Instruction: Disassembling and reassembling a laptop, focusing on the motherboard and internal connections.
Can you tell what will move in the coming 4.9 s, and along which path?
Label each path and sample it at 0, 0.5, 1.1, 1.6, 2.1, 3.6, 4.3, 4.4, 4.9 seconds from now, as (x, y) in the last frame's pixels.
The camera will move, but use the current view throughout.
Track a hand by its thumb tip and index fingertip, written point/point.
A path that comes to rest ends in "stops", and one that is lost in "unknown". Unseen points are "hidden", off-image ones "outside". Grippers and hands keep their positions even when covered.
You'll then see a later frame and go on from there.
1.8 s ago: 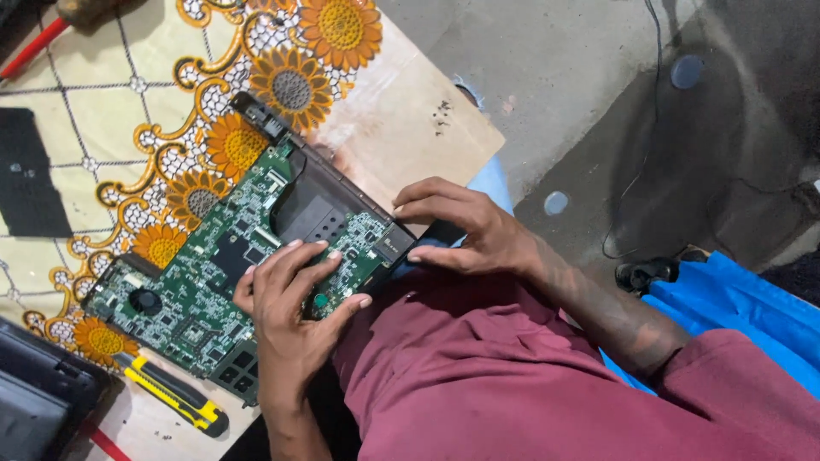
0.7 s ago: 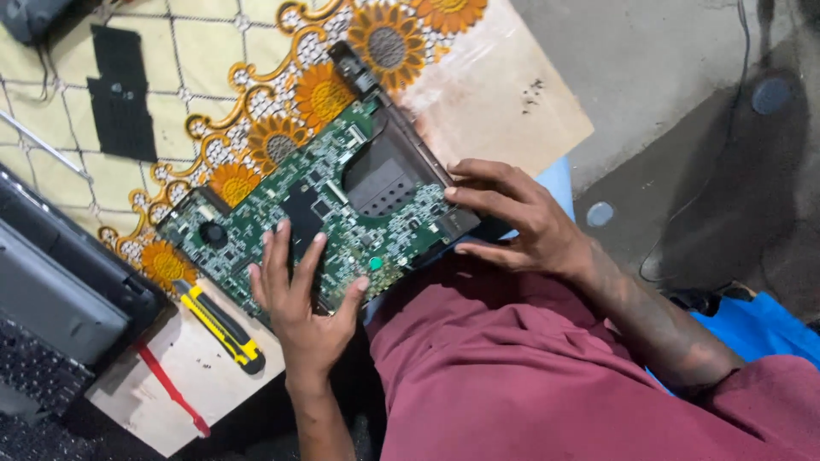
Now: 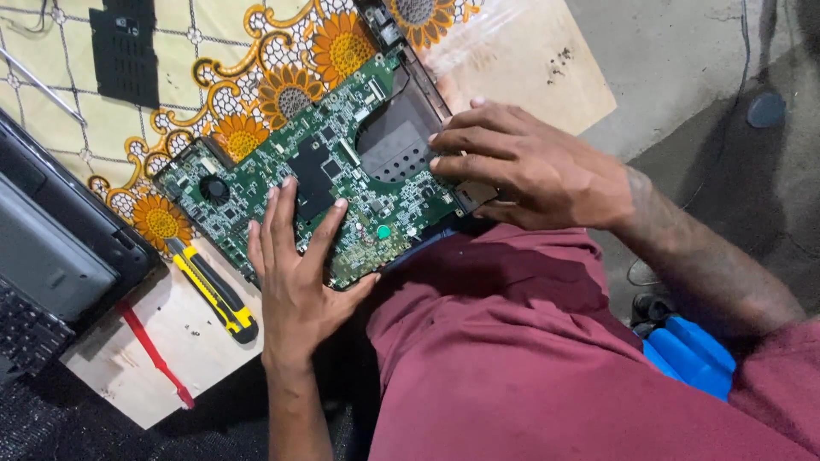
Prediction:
green laptop motherboard: (320, 177) (329, 181) (327, 173) (319, 170) (321, 171) (322, 168) (320, 161) stops
left hand: (380, 270)/(342, 201) (378, 271)/(338, 203) (354, 288)/(325, 201) (344, 289)/(318, 197) (367, 279)/(324, 197) (383, 259)/(337, 196) (425, 235)/(418, 136) (437, 234)/(416, 142) (430, 240)/(420, 142)
right hand: (468, 213)/(431, 168) (473, 222)/(438, 172) (476, 217)/(438, 162) (472, 209)/(429, 150) (474, 206)/(434, 150) (434, 215)/(437, 212) (447, 216)/(441, 210) (442, 214)/(438, 208) (436, 208)/(438, 207)

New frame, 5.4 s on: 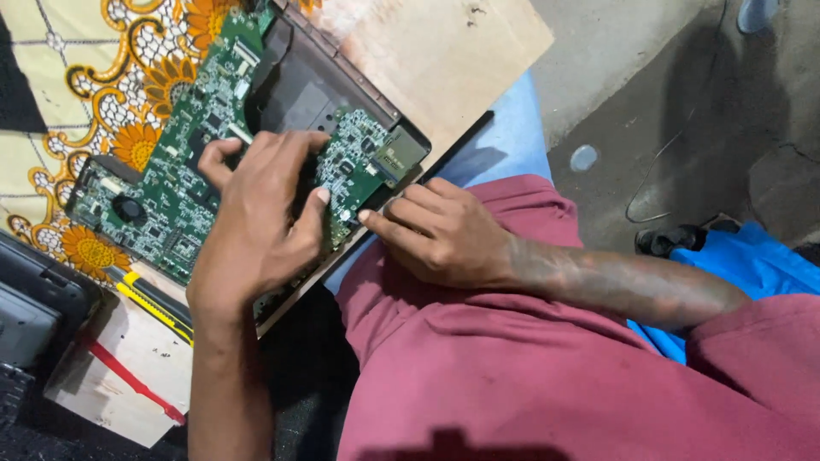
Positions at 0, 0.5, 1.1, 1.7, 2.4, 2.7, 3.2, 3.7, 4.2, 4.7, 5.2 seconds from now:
green laptop motherboard: (228, 166) (236, 164) (225, 162) (219, 158) (209, 158) (213, 174) (235, 176) (232, 178) (240, 174) (248, 180) (232, 184)
black laptop bottom case: (246, 166) (254, 162) (241, 159) (232, 154) (225, 148) (229, 164) (251, 175) (251, 175) (259, 175) (257, 175) (240, 180)
left hand: (312, 195)/(328, 150) (315, 191)/(331, 152) (329, 179)/(328, 141) (330, 181)/(333, 131) (348, 217)/(289, 136) (227, 198)/(115, 122) (267, 181)/(159, 131) (276, 192)/(155, 131) (275, 182)/(173, 125) (224, 307)/(162, 276) (279, 307)/(189, 283)
right hand: (380, 230)/(364, 216) (388, 221)/(365, 207) (410, 155)/(403, 139) (389, 154)/(386, 88) (396, 171)/(380, 115) (394, 176)/(380, 117) (404, 175)/(389, 124) (409, 181)/(394, 128) (418, 179)/(403, 120) (414, 163)/(400, 116) (393, 135)/(379, 110)

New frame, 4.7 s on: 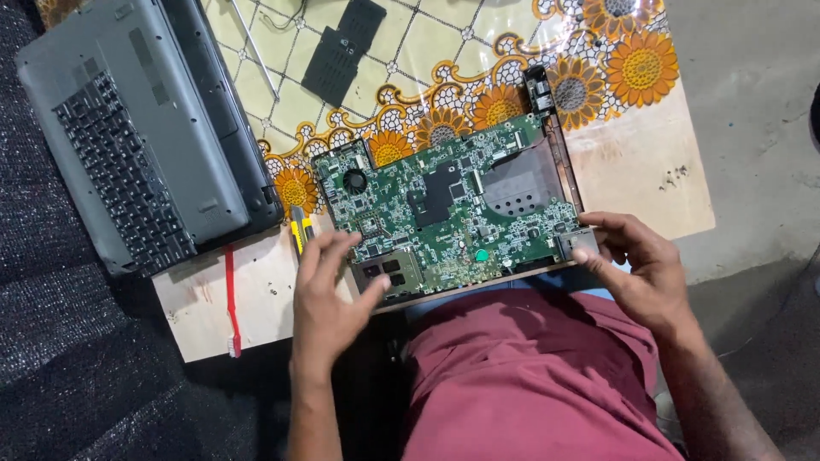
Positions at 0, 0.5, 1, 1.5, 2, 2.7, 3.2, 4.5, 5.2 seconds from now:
green laptop motherboard: (443, 205) (443, 204) (444, 205) (442, 207) (442, 215) (429, 222) (422, 225) (444, 225) (429, 223)
left hand: (384, 281)/(360, 237) (402, 305)/(364, 251) (399, 300)/(344, 253) (362, 283)/(344, 268) (368, 300)/(357, 289) (368, 289)/(342, 250) (351, 284)/(313, 260) (361, 281)/(307, 280) (356, 278)/(327, 264)
right hand: (576, 256)/(582, 221) (582, 231)/(578, 211) (585, 228)/(577, 207) (583, 234)/(578, 203) (591, 239)/(582, 209) (586, 238)/(576, 209) (571, 226)/(562, 194) (508, 267)/(515, 271) (505, 265)/(514, 270)

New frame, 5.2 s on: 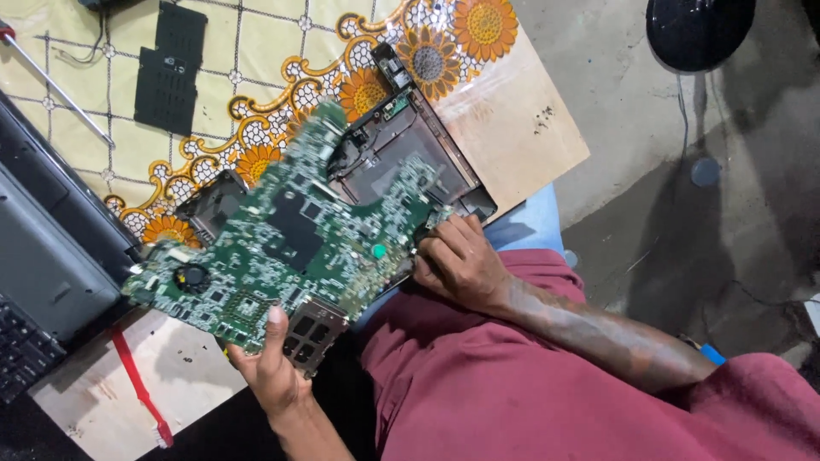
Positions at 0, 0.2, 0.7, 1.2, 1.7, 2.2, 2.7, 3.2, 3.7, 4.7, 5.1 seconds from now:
green laptop motherboard: (295, 241) (209, 253) hidden hidden outside outside (7, 369) stops
black laptop bottom case: (343, 202) (360, 217) (329, 215) stops
small wireless circuit card: hidden (436, 216) (436, 216) (436, 216) (436, 216) (436, 216) (433, 224) (435, 224) (438, 221) (414, 238) (391, 270)
left hand: (273, 313)/(237, 310) (227, 337)/(197, 339) outside outside outside (2, 410)/outside (33, 409)/(18, 402) (421, 273)/(392, 241) (439, 247)/(419, 223) (413, 258)/(397, 251) (375, 265)/(377, 257)
right hand: (417, 251)/(427, 253) (417, 266)/(428, 257) (476, 238)/(477, 234) (493, 225)/(493, 223) (496, 221)/(497, 219) (486, 217)/(486, 216) (452, 222)/(416, 209) (435, 218)/(415, 217) (439, 202)/(407, 200) (400, 244)/(384, 229) (438, 233)/(430, 232)

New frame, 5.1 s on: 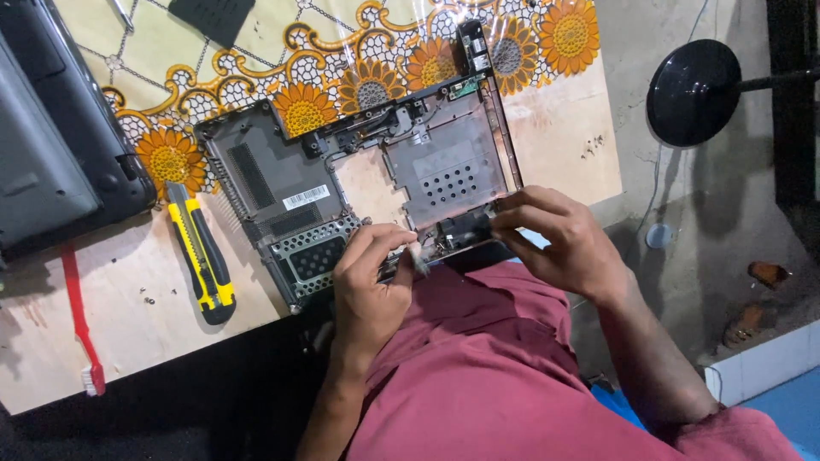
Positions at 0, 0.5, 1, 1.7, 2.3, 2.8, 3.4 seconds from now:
small wireless circuit card: (418, 257) (395, 273) (408, 258) (409, 206) (449, 163) (449, 166) hidden
left hand: (413, 249)/(421, 241) (395, 253)/(398, 246) (416, 264)/(414, 245) (420, 211)/(417, 182) (447, 183)/(442, 151) (450, 230)/(450, 219) (440, 212)/(444, 203)
right hand: (492, 232)/(487, 229) (489, 241)/(482, 235) (467, 249)/(457, 242) (476, 248)/(469, 239) (483, 250)/(477, 238) (476, 188)/(447, 178) (468, 201)/(462, 189)

